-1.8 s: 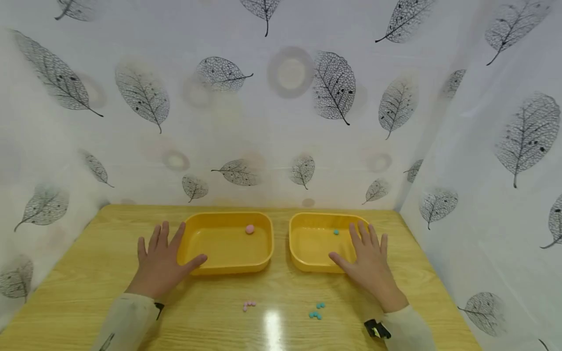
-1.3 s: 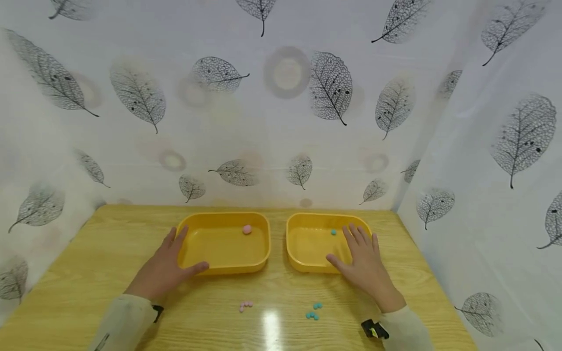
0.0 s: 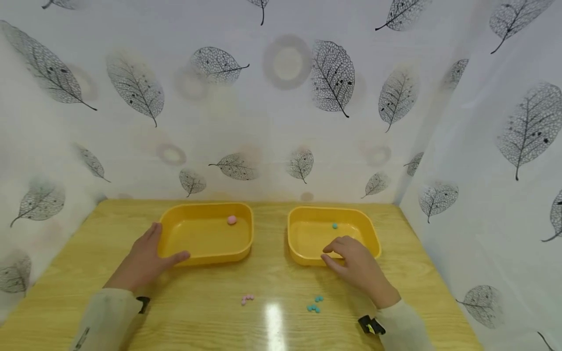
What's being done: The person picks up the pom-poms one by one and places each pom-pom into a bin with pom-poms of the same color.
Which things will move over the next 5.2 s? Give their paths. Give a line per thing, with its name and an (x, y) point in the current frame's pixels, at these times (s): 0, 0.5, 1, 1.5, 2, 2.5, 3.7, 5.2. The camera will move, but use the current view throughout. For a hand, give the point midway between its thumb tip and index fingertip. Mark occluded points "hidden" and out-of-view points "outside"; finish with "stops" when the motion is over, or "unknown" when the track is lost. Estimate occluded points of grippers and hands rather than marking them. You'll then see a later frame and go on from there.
smaller yellow plastic bin: (334, 236) (334, 236) (325, 235) (317, 235) (318, 235) (312, 237) stops
left hand: (171, 239) (171, 237) (210, 238) (270, 260) (274, 255) stops
right hand: (323, 256) (318, 262) (308, 260) (301, 261) (303, 272) (318, 298) (318, 293) (317, 293)

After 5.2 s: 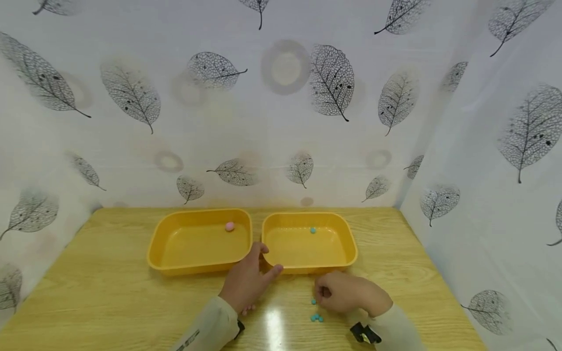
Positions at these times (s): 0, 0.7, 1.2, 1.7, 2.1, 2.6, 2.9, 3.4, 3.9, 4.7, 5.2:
right hand: (320, 301) (316, 242) (309, 236) (304, 239) (303, 241) (300, 244) (301, 245) (300, 241) (300, 237) (300, 239) (283, 240)

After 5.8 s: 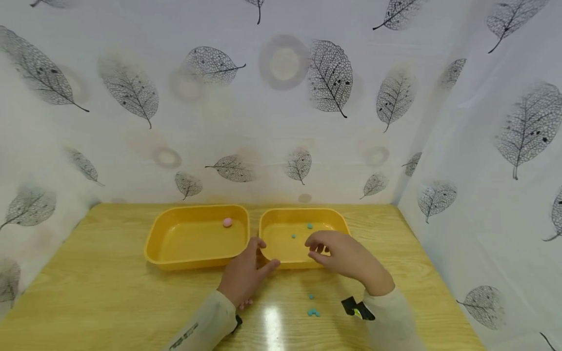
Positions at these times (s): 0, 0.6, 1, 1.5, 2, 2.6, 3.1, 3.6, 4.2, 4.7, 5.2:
small blue pom-pom: (312, 297) (312, 297) (312, 297) (312, 297) hidden hidden hidden hidden hidden (315, 239) hidden
right hand: (308, 254) (318, 272) (313, 280) (314, 292) (315, 297) (314, 297) (313, 295) (310, 288) (311, 252) (312, 244) (311, 245)

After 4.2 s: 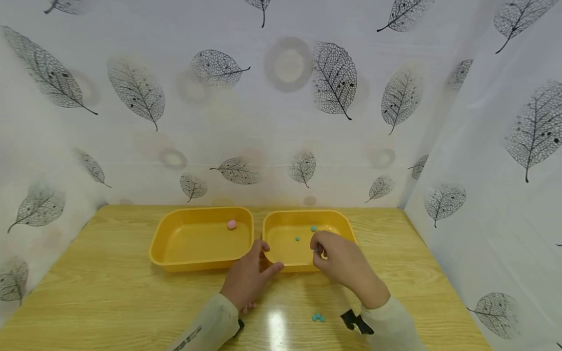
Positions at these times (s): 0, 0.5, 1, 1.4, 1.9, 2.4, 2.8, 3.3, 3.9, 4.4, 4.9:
small blue pom-pom: hidden (319, 242) hidden hidden hidden hidden hidden hidden hidden (302, 238) (303, 236)
right hand: (315, 254) (316, 246) (316, 247) (316, 247) (314, 247) (311, 242) (313, 223) (307, 219) (306, 233) (300, 236) (306, 230)

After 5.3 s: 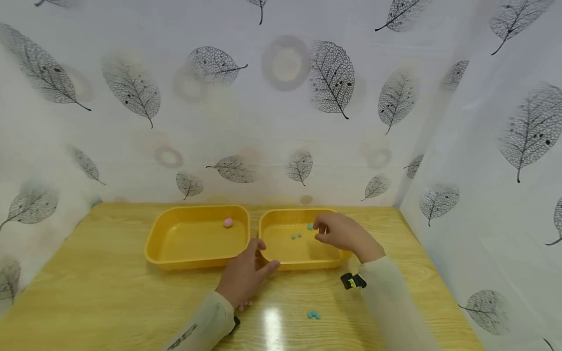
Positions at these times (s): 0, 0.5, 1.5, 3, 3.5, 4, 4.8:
small blue pom-pom: (318, 316) (318, 316) (318, 316) hidden hidden hidden (320, 262)
right hand: (316, 235) (311, 252) (307, 304) (309, 301) (316, 291) (315, 274) (318, 265)

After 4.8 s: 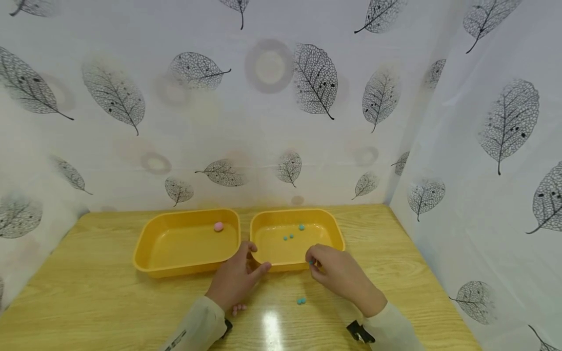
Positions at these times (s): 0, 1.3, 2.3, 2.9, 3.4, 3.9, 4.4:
small blue pom-pom: (311, 262) hidden hidden hidden (296, 236) stops
right hand: (309, 265) (305, 221) (302, 228) (298, 234) (296, 230) (301, 261) (301, 279)

